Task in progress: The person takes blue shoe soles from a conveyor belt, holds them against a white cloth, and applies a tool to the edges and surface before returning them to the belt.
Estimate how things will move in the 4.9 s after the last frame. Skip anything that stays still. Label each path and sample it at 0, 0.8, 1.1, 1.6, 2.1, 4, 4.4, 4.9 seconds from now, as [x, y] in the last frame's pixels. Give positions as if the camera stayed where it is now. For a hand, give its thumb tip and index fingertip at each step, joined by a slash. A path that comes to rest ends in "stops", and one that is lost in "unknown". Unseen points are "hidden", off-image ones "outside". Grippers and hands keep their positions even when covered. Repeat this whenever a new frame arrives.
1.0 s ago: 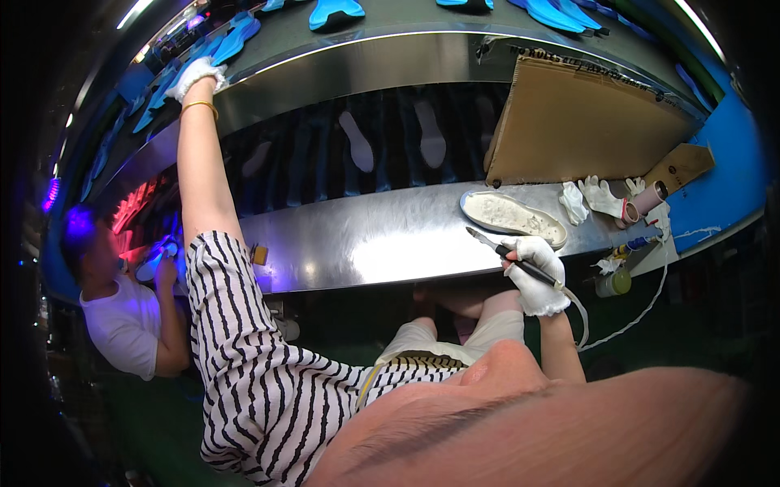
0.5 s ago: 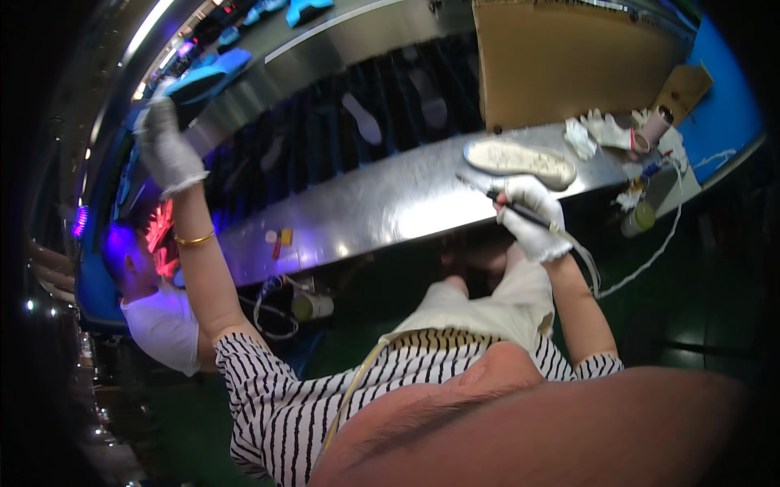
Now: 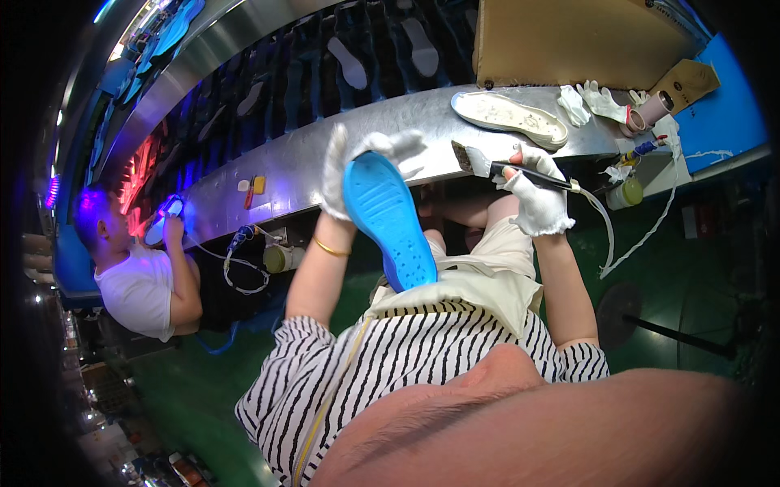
blue shoe sole: [390, 219] [432, 193] [418, 194] [428, 200] [370, 141] [347, 94] [427, 177] [430, 188]
black glue brush with hose: [518, 172] [472, 171] [458, 198] [468, 226] [453, 193] [486, 140] [502, 149] [467, 203]
left hand: [335, 127]/[383, 153] [376, 146]/[427, 138] [361, 144]/[426, 138] [386, 184]/[443, 188] [323, 151]/[398, 113] [267, 88]/[338, 56] [399, 151]/[446, 144] [387, 155]/[438, 145]
right hand: [504, 173]/[510, 161] [451, 182]/[452, 163] [442, 206]/[443, 190] [458, 227]/[461, 216] [439, 201]/[445, 194] [476, 149]/[478, 137] [481, 153]/[486, 136] [453, 210]/[452, 176]

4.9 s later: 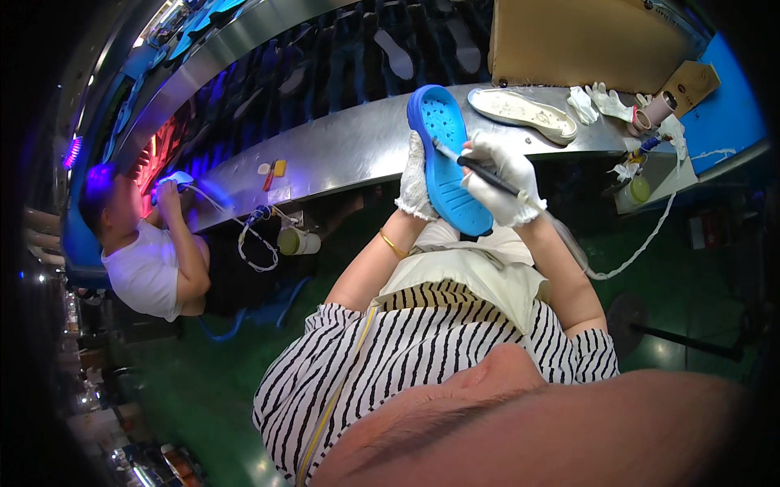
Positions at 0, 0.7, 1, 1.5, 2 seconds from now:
blue shoe sole: [447, 164] [452, 118] [436, 95] [428, 87] [440, 84]
black glue brush with hose: [481, 173] [513, 141] [486, 158] [488, 143] [480, 169]
left hand: [408, 131]/[455, 127] [402, 116]/[457, 106] [391, 111]/[446, 97] [391, 99]/[428, 86] [390, 86]/[432, 84]
right hand: [468, 180]/[468, 147] [501, 143]/[502, 136] [474, 160]/[476, 151] [475, 154]/[475, 144] [471, 177]/[472, 168]

